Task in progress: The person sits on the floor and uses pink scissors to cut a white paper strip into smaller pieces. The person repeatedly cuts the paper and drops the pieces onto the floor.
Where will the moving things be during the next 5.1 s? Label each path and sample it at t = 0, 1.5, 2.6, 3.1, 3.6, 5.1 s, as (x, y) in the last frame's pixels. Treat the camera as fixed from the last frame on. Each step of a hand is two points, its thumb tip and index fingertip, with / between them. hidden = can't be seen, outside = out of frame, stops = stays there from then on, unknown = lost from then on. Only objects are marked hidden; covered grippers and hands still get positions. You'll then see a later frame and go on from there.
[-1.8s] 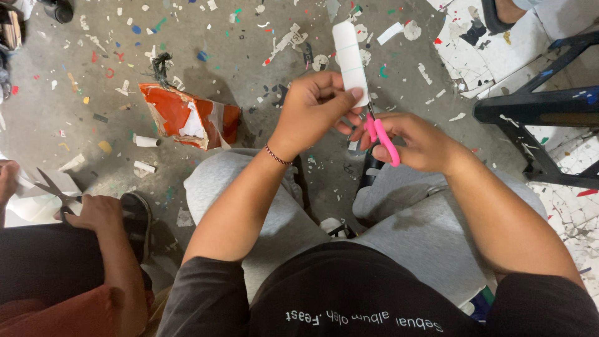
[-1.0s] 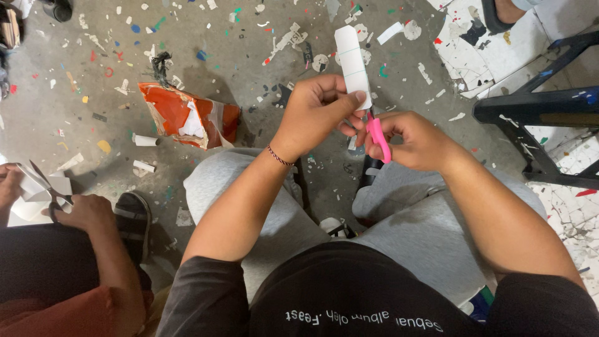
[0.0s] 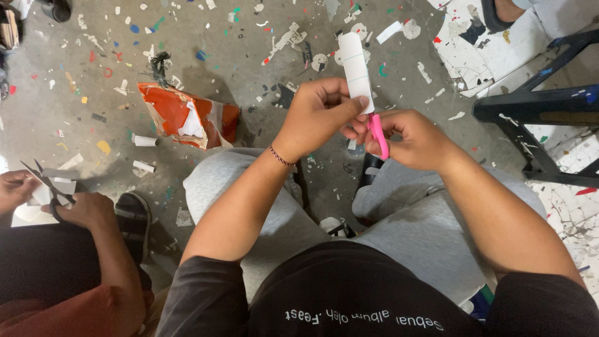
narrow white paper strip: (356, 73) (364, 84) (360, 86) (366, 91) (369, 94) (365, 118)
left hand: (361, 100)/(365, 101) (362, 92)/(363, 100) (357, 79)/(364, 89) (364, 91)/(366, 102) (366, 90)/(369, 105) (359, 91)/(361, 102)
right hand: (368, 147)/(365, 144) (372, 146)/(369, 141) (381, 148)/(366, 142) (378, 149)/(369, 144) (372, 147)/(368, 144) (373, 160)/(353, 133)

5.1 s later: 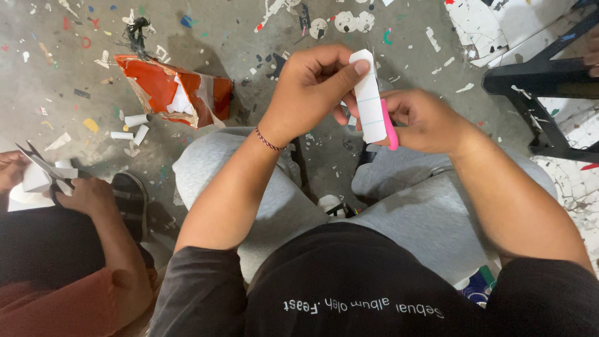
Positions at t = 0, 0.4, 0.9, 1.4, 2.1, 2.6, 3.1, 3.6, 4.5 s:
pink-handled scissors: (386, 110) (384, 106) (387, 103) (385, 100) (381, 84) (387, 64) (383, 81) (359, 89) (465, 24)
narrow white paper strip: (368, 96) (368, 92) (372, 101) (369, 101) (359, 77) (374, 72) (386, 63) (379, 49) (360, 51)
left hand: (362, 65)/(364, 77) (360, 63)/(363, 73) (367, 71)/(369, 82) (364, 68)/(366, 81) (351, 48)/(353, 58) (376, 61)/(371, 58) (393, 58)/(403, 23) (374, 46)/(395, 12) (365, 57)/outside
right hand: (375, 141)/(354, 112) (374, 129)/(359, 113) (378, 128)/(359, 117) (377, 126)/(367, 120) (383, 104)/(371, 97) (379, 76)/(395, 61) (350, 83)/(362, 72) (347, 83)/(359, 67) (434, 59)/(459, 5)

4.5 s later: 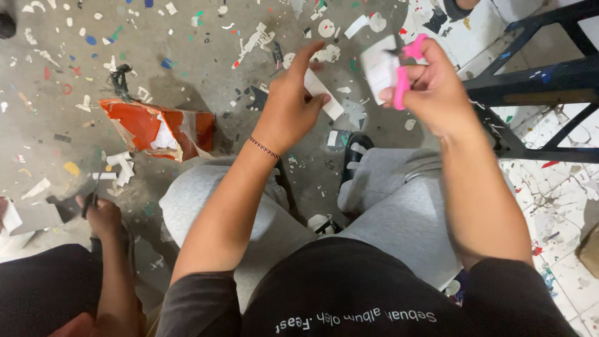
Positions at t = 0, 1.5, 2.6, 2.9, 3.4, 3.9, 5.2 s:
pink-handled scissors: (404, 66) (396, 47) (388, 52) (388, 65) (380, 91) (392, 84) (392, 85)
wide white gridded paper piece: (380, 69) (365, 60) (358, 62) (355, 70) (341, 91) (347, 91) (332, 77)
left hand: (326, 97)/(320, 41) (126, 113)/(140, 106) (249, 85)/(252, 78) (338, 94)/(326, 69) (337, 100)/(335, 91) (337, 99)/(340, 91) (343, 101)/(348, 98)
right hand: (384, 94)/(398, 51) (377, 84)/(400, 45) (370, 84)/(388, 51) (373, 90)/(386, 59) (361, 112)/(376, 85) (366, 102)/(387, 79) (365, 112)/(367, 89)

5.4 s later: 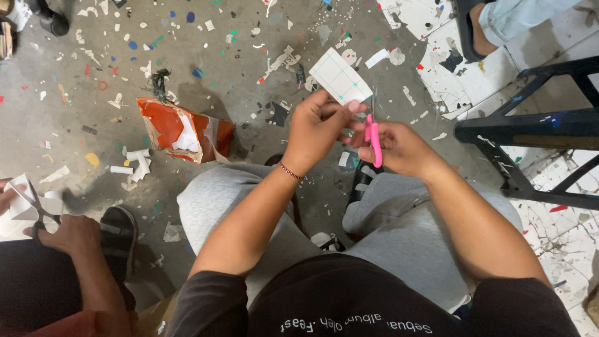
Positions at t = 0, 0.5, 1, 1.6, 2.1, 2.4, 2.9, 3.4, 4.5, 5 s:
pink-handled scissors: (373, 129) (369, 129) (369, 129) (368, 130) (369, 131) (369, 132) (369, 133) (366, 134) (363, 136) (361, 139)
wide white gridded paper piece: (341, 78) (341, 82) (343, 85) (342, 87) (339, 99) (339, 104) (337, 104) (338, 89) (349, 78) (358, 80)
left hand: (351, 105)/(353, 103) (352, 103)/(356, 105) (354, 106)/(357, 114) (356, 107)/(354, 116) (359, 112)/(358, 112) (360, 113)/(358, 114) (360, 113)/(357, 111) (352, 112)/(350, 110) (342, 98)/(339, 102) (342, 97)/(332, 91)
right hand: (362, 153)/(358, 147) (359, 153)/(357, 152) (358, 153)/(356, 150) (358, 153)/(355, 150) (358, 154)/(351, 146) (358, 154)/(350, 144) (359, 156)/(357, 153) (359, 159)/(360, 159) (360, 162)/(359, 161) (359, 165)/(358, 165)

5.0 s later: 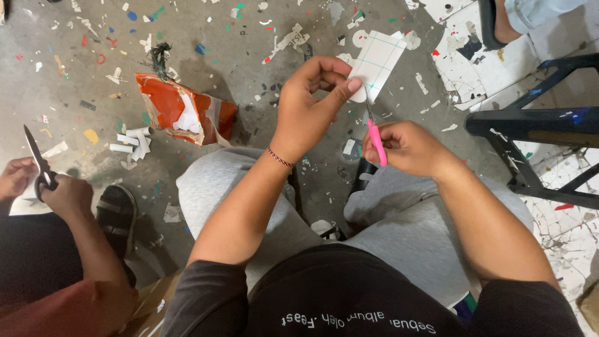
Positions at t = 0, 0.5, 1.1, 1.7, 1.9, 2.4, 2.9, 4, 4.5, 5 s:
wide white gridded paper piece: (376, 66) (381, 76) (378, 65) (373, 76) (374, 81) (363, 81) (366, 84) stops
left hand: (357, 84)/(346, 76) (354, 83)/(346, 80) (353, 84)/(346, 79) (364, 103)/(361, 93) (365, 109)/(361, 102) (365, 108)/(366, 112) (366, 106)/(365, 114) (364, 106)/(366, 112) (365, 106)/(363, 115) (361, 99)/(357, 107)
right hand: (369, 156)/(367, 156) (367, 161)/(367, 161) (368, 157)/(368, 156) (379, 162)/(379, 160) (381, 170)/(381, 165) (378, 164)/(376, 161) (380, 169)/(381, 164) (376, 163)/(377, 162) stops

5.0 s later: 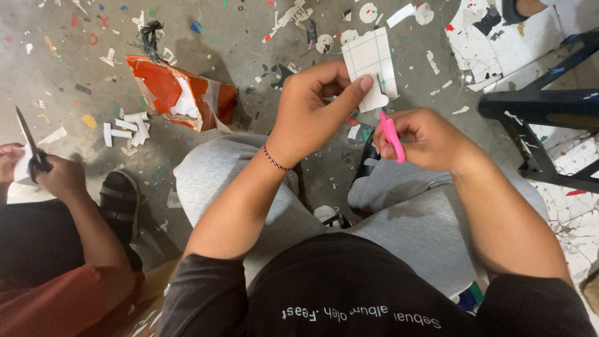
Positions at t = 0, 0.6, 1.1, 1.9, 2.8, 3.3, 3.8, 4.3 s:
pink-handled scissors: (387, 122) (390, 124) (390, 124) (389, 125) (393, 131) (402, 141) (396, 145) (400, 139)
wide white gridded paper piece: (370, 68) (376, 77) (375, 77) (376, 79) (381, 87) (382, 104) (374, 114) (384, 107)
left hand: (367, 83)/(362, 92) (374, 90)/(370, 97) (373, 90)/(369, 99) (372, 93)/(371, 96) (377, 97)/(377, 114) (381, 115)/(378, 135) (368, 106)/(373, 109) (370, 105)/(376, 109)
right hand: (382, 152)/(383, 151) (385, 156)/(386, 152) (384, 153)/(385, 152) (385, 156)/(386, 154) (386, 161)/(392, 157) (396, 170)/(383, 153) (398, 177)/(398, 169) (404, 172)/(398, 160)

